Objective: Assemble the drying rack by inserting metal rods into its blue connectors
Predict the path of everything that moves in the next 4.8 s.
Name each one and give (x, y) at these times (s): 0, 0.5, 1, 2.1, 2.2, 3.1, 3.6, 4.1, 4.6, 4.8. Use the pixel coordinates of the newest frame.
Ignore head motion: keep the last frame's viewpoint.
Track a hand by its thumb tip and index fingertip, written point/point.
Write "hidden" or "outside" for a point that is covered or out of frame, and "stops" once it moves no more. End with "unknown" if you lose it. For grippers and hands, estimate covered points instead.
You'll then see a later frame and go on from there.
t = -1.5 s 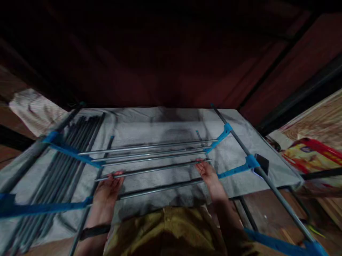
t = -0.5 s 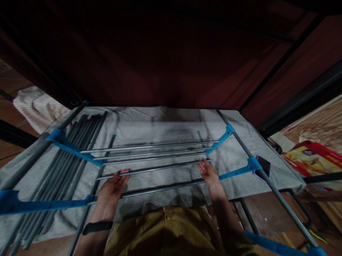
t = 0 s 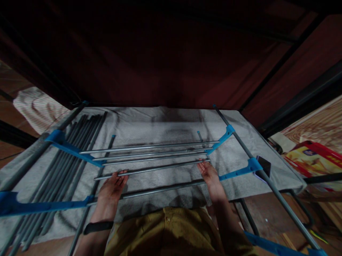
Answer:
gray metal rod: (156, 169) (156, 168) (156, 168) (156, 168) (155, 168) (164, 168) (165, 169) (166, 168) stops
left hand: (118, 176)/(117, 175) (120, 177)/(119, 173) (118, 175)/(118, 175) (116, 175)/(118, 174) (117, 175)/(118, 174) (112, 176)/(113, 175) (102, 180)/(102, 176) (103, 179)/(103, 177) stops
right hand: (203, 161)/(206, 162) (203, 160)/(206, 162) (203, 161)/(205, 162) (202, 161)/(205, 162) (203, 161)/(205, 163) (207, 163)/(209, 162) (211, 162)/(211, 161) (212, 160)/(213, 160) (213, 158)/(214, 157) (212, 157)/(213, 157)

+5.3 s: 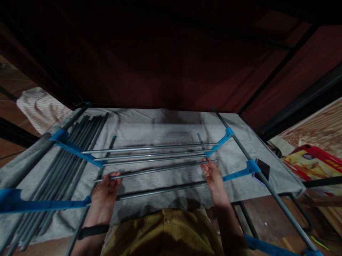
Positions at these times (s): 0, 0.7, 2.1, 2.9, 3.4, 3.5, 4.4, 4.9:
gray metal rod: (160, 170) (153, 170) (164, 171) (164, 172) (163, 171) (162, 170) (133, 167) (105, 154)
left hand: (110, 178)/(110, 176) (126, 175)/(127, 173) (149, 174)/(146, 174) (158, 174)/(155, 174) (159, 173)/(157, 172) (159, 173)/(157, 173) (167, 171)/(165, 165) (159, 169)/(156, 156)
right hand: (209, 161)/(211, 164) (205, 162)/(207, 164) (194, 167)/(196, 167) (194, 169)/(195, 169) (194, 169)/(195, 168) (194, 169)/(195, 168) (184, 171)/(184, 169) (174, 177)/(172, 176)

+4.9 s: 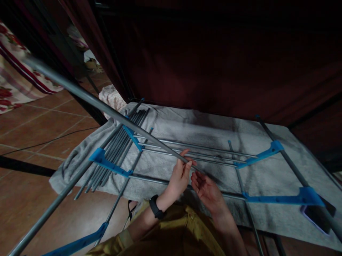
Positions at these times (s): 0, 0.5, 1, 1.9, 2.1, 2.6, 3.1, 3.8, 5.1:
gray metal rod: (152, 139) (218, 146) (218, 169) (193, 170) (194, 170) (193, 170) stops
left hand: (192, 163)/(189, 151) (184, 158)/(190, 150) (178, 168)/(187, 162) (175, 168)/(181, 165) (173, 167)/(178, 165) (170, 167)/(175, 167) (170, 169)/(176, 166) (166, 168)/(174, 164) (151, 158)/(144, 154)
right hand: (201, 176)/(199, 174) (205, 176)/(205, 174) (212, 175)/(213, 173) (223, 177)/(224, 175) (225, 176)/(226, 175) (225, 176)/(227, 175) (225, 177)/(227, 176) (225, 177)/(226, 177) (227, 175)/(228, 176)

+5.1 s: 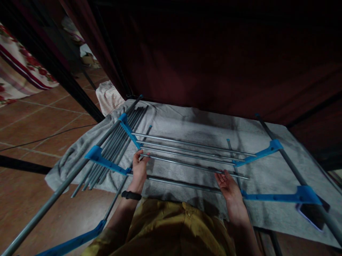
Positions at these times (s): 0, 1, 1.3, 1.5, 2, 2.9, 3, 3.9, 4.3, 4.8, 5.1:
gray metal rod: (191, 166) (188, 165) (186, 164) (182, 163) (181, 163) (187, 166) stops
left hand: (149, 157)/(143, 152) (147, 156)/(143, 159) (152, 158)/(151, 157) (153, 158)/(151, 158) (153, 157)/(148, 160) (155, 157)/(154, 159) (154, 158)/(153, 160) (158, 160)/(155, 162) (160, 162)/(157, 161) (170, 163)/(170, 165) (173, 168)/(179, 164)

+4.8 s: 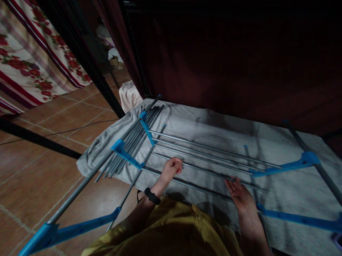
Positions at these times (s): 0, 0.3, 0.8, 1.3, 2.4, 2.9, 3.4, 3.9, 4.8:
gray metal rod: (202, 169) (201, 169) (201, 170) (203, 171) (195, 167) stops
left hand: (182, 163)/(182, 165) (185, 168)/(191, 165) (186, 169)/(191, 171) (188, 170)/(192, 172) (181, 167)/(189, 166) (185, 167)/(185, 166) stops

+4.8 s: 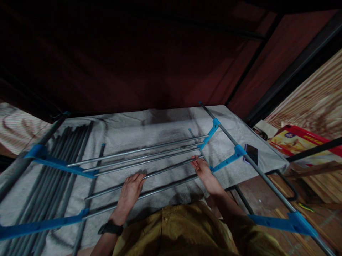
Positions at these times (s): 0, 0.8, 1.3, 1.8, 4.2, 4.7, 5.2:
gray metal rod: (152, 175) (152, 174) (156, 173) (159, 173) (162, 172) (160, 171) (159, 172)

